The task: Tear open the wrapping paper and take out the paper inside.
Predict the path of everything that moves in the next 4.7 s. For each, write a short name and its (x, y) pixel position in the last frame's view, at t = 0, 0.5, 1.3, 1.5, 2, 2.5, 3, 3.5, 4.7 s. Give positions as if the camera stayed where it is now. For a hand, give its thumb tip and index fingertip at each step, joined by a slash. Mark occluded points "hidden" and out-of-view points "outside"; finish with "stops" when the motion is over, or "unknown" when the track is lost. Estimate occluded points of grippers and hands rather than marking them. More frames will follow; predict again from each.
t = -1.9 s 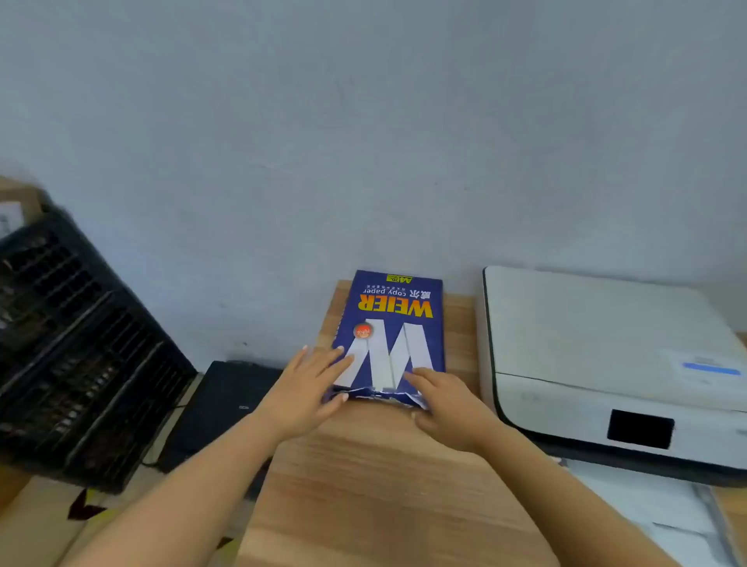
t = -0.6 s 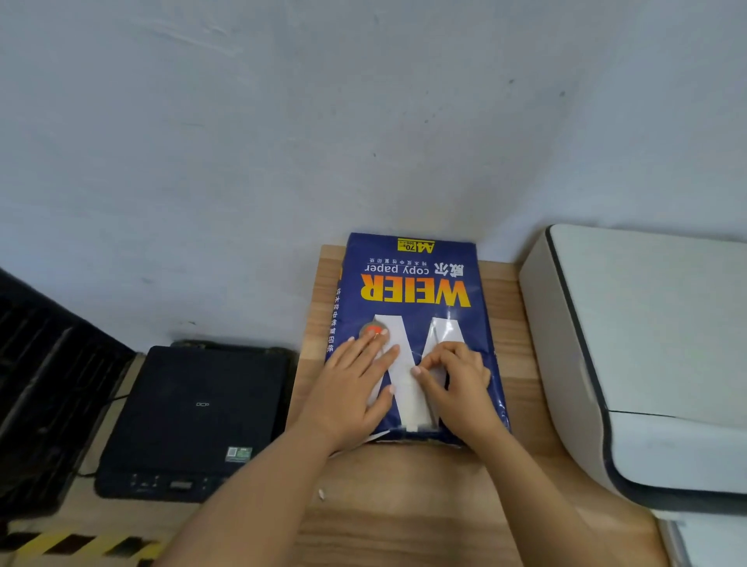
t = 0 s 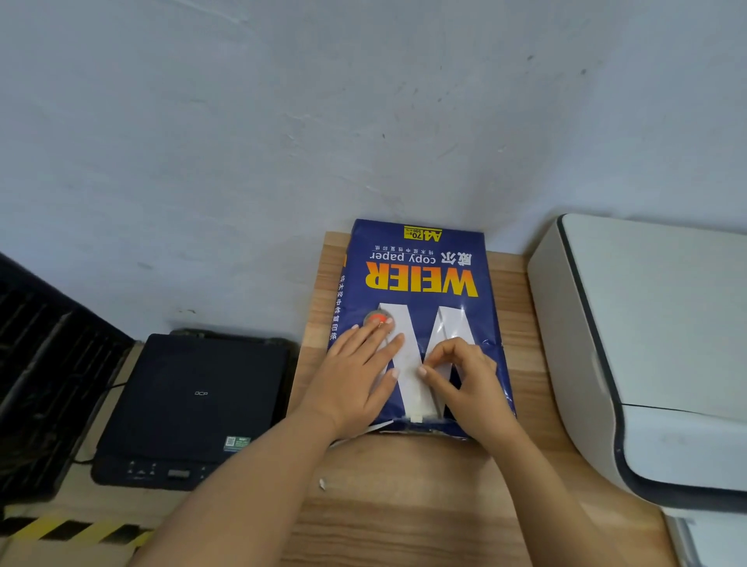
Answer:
blue copy paper wrapper: (417, 324) (421, 322) (427, 325) (427, 328) (423, 329) (424, 329) (423, 329) (424, 328) (428, 340)
stack of white paper: hidden hidden hidden hidden hidden (413, 425) (413, 425) (413, 425) (441, 554)
left hand: (396, 364)/(403, 327) (403, 369)/(401, 327) (407, 377)/(400, 328) (407, 378)/(401, 328) (422, 400)/(402, 328) (413, 392)/(414, 378) (412, 390)/(413, 377) (417, 418)/(411, 391) outside
right hand: (419, 370)/(428, 361) (421, 430)/(438, 427) (446, 506)/(461, 494) (470, 506)/(478, 497) (461, 428)/(460, 413) (460, 417)/(457, 410) (450, 423)/(446, 413) (452, 411)/(447, 411) (534, 560)/(537, 524)

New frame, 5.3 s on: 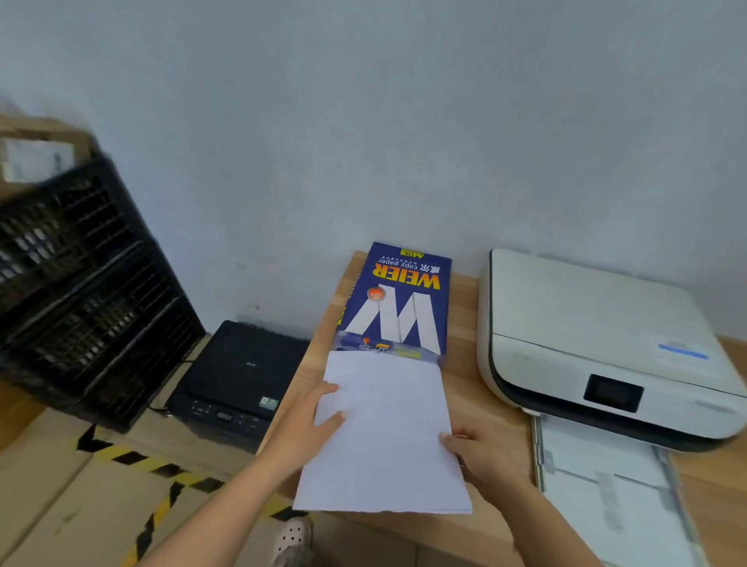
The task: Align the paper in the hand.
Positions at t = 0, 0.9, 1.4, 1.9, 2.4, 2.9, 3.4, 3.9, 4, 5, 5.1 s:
stack of white paper: (384, 428) (392, 309) (390, 315) (393, 317) (384, 332) (382, 341) (384, 345) (389, 335) (388, 332) (393, 323) (394, 328)
left hand: (346, 411)/(340, 385) (341, 306)/(312, 261) (343, 295)/(342, 249) (336, 309)/(354, 293) (328, 324)/(340, 315) (320, 323)/(337, 321) (323, 321)/(337, 319) (325, 321)/(342, 321) (323, 314)/(340, 314) (332, 301)/(345, 300) (333, 302)/(346, 298)
right hand: (440, 436)/(438, 444) (451, 336)/(464, 326) (440, 342)/(446, 287) (449, 355)/(434, 325) (442, 356)/(420, 334) (443, 357)/(423, 342) (452, 362)/(432, 348) (460, 359)/(436, 348) (462, 355)/(439, 344) (461, 332)/(446, 312) (463, 328)/(450, 309)

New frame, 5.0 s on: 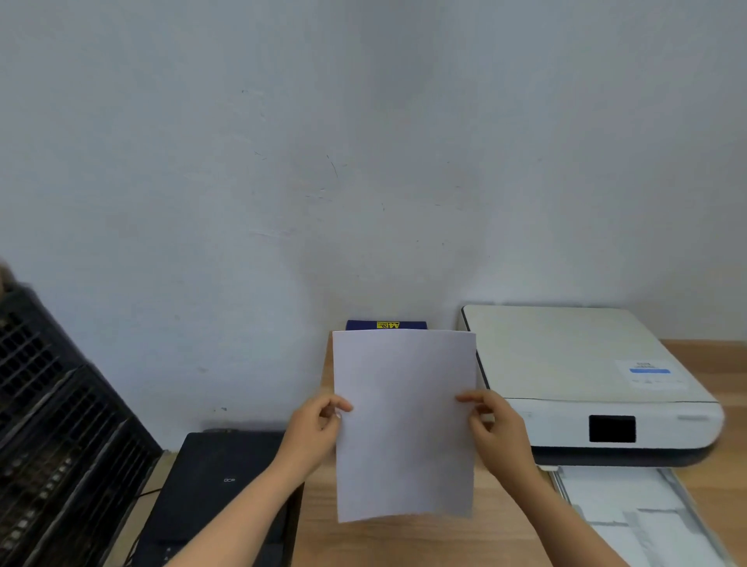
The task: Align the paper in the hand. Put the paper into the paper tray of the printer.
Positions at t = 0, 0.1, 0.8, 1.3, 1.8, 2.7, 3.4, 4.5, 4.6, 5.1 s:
stack of white paper: (405, 422) (408, 427) (426, 450) (530, 489) outside outside outside outside outside outside
left hand: (336, 413)/(351, 410) (337, 413)/(351, 407) (357, 394)/(359, 392) (462, 439)/(455, 420) (615, 516)/(602, 490) (635, 523)/(622, 482) outside/(621, 564) (613, 548)/(602, 530) (613, 546)/(600, 527) (606, 547)/(603, 534)
right hand: (474, 415)/(457, 400) (475, 411)/(459, 396) (502, 443)/(483, 423) (614, 485)/(597, 463) outside outside outside (746, 556)/(712, 528) (746, 556)/(712, 527) (742, 558)/(708, 534)

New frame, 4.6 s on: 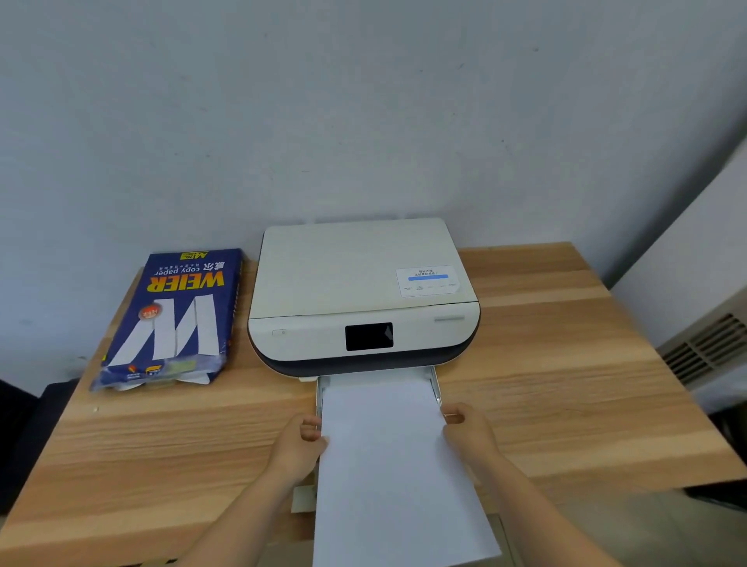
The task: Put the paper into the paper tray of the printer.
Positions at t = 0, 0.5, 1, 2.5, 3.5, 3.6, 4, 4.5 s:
stack of white paper: (391, 466) (389, 458) (387, 450) (386, 443) (381, 425) (382, 425) (382, 422) (382, 419)
left hand: (327, 440)/(323, 426) (328, 441)/(325, 431) (327, 429)/(325, 417) (328, 468)/(324, 463) (327, 451)/(322, 440) (329, 454)/(323, 440) (331, 471)/(327, 439) (333, 475)/(326, 437)
right hand: (453, 433)/(440, 412) (453, 435)/(440, 418) (445, 425)/(443, 413) (448, 450)/(446, 438) (444, 449)/(442, 435) (442, 448)/(442, 435) (446, 456)/(442, 438) (448, 455)/(443, 435)

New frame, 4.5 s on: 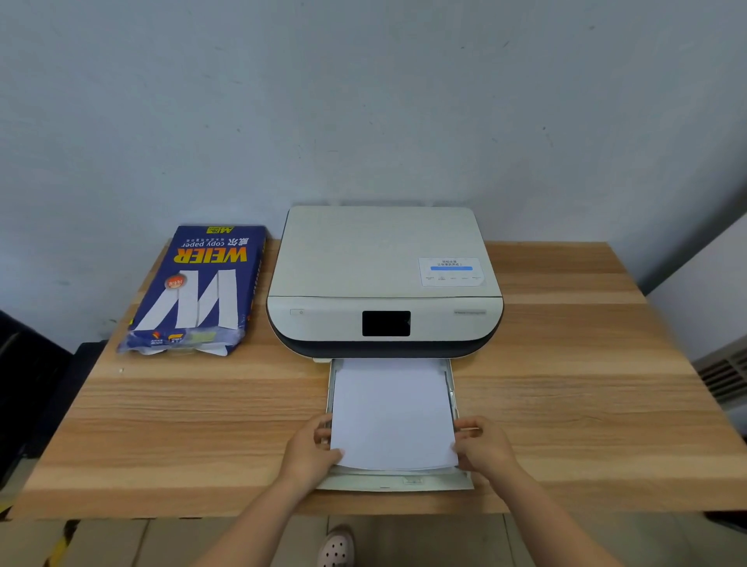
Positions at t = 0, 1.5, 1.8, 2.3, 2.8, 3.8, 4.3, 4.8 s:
left hand: (340, 457)/(336, 419) (345, 470)/(347, 426) (349, 467)/(337, 413) stops
right hand: (458, 450)/(454, 429) (457, 458)/(453, 432) (456, 455)/(451, 429) (450, 470)/(445, 420) (445, 467)/(447, 418) (439, 465)/(454, 411) (440, 466)/(458, 410) (437, 462)/(461, 408)

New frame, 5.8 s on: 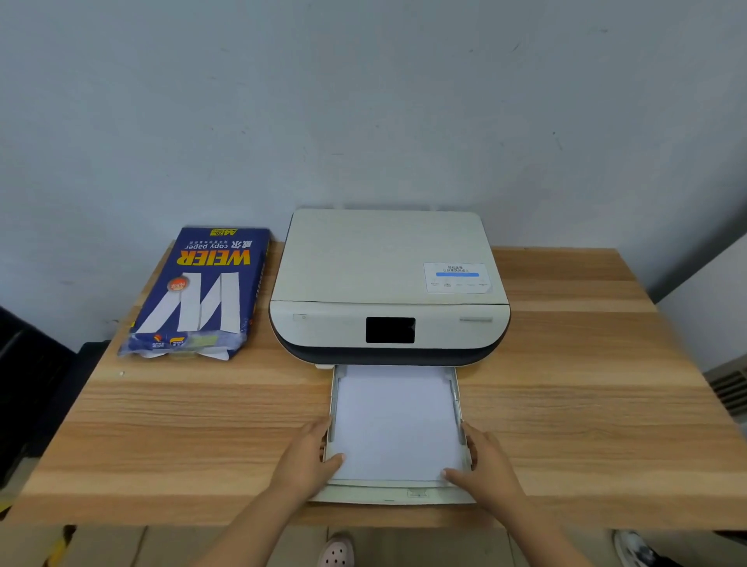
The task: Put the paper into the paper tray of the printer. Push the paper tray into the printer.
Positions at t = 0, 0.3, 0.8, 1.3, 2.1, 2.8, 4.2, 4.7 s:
stack of white paper: (396, 417) (396, 417) (396, 417) (396, 417) (396, 417) (396, 417) (396, 403) (394, 393)
white printer paper tray: (396, 434) (396, 434) (396, 434) (396, 434) (396, 434) (397, 434) (397, 415) (395, 402)
left hand: (344, 452)/(332, 412) (342, 452)/(336, 414) (336, 422)/(331, 417) (332, 424)/(330, 418) (336, 423)/(338, 400) (366, 475)/(335, 406) (358, 460)/(333, 403) (357, 439)/(334, 385)
right hand: (441, 470)/(464, 420) (443, 470)/(461, 423) (460, 429)/(463, 433) (464, 430)/(463, 431) (460, 424)/(453, 412) (442, 462)/(458, 411) (446, 467)/(457, 414) (444, 445)/(452, 399)

